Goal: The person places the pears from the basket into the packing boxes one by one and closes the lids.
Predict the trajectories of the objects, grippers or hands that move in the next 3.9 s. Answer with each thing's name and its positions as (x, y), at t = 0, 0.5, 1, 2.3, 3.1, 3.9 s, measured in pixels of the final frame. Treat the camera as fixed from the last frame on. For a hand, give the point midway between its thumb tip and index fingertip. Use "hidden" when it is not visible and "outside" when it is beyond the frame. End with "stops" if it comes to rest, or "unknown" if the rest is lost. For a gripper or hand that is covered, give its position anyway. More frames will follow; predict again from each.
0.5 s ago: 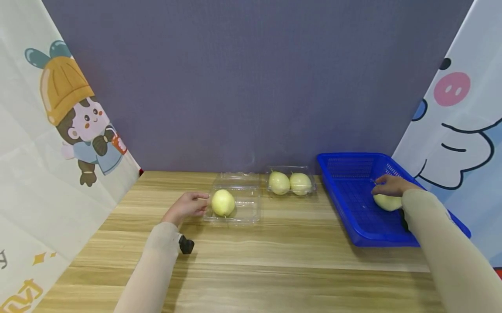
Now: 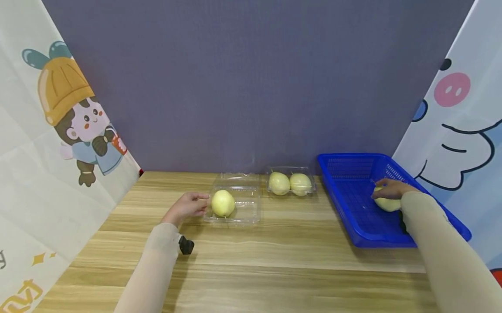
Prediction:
yellow pear: hidden (385, 200) (380, 204) (381, 203) (380, 196) (372, 185)

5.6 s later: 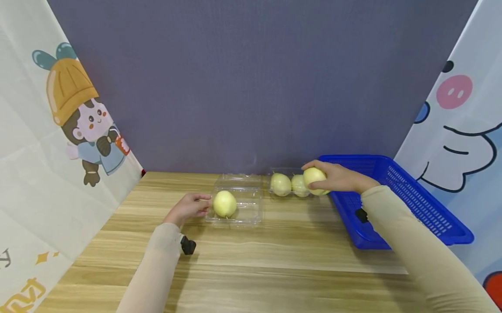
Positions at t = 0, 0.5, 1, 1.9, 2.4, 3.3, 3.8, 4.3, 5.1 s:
yellow pear: (317, 181) (299, 186) (281, 190) (260, 193) (249, 199) (245, 206) (245, 207) stops
right hand: (308, 179) (290, 184) (272, 189) (252, 192) (241, 197) (239, 203) (240, 205) (240, 202) (264, 199)

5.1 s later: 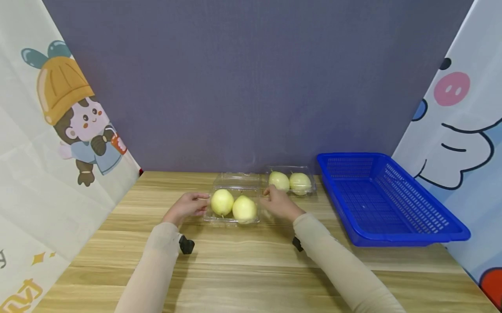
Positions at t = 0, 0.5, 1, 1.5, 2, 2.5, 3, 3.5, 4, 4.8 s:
left hand: (210, 201) (210, 201) (210, 200) (211, 192) (212, 190) (213, 191) (213, 190) (213, 189) (212, 188) (212, 184)

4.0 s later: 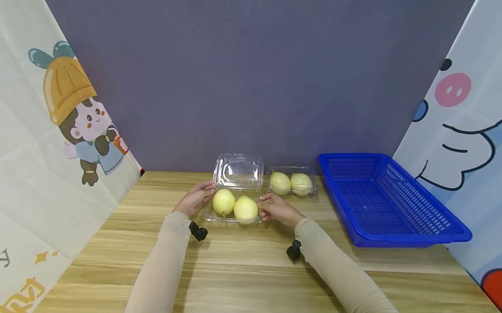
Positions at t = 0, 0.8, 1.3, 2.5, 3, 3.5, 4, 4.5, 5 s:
left hand: (214, 188) (214, 184) (214, 175) (208, 170) (206, 173) (205, 179) (208, 184) (208, 189) (210, 192)

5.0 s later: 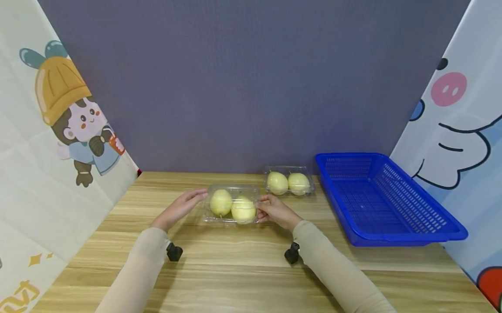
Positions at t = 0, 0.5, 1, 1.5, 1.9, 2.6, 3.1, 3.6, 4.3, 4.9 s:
right hand: (259, 204) (259, 204) (259, 203) (263, 205) (260, 215) (255, 223) stops

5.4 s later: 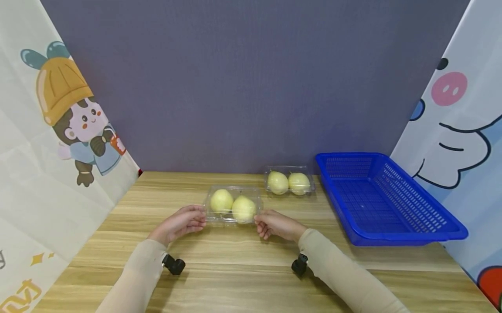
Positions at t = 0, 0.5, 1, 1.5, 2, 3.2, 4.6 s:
left hand: (206, 214) (207, 215) (206, 215) (205, 212) (206, 199) (220, 207) (220, 207)
right hand: (256, 225) (256, 224) (256, 224) (256, 224) (256, 224) (257, 224) (246, 210)

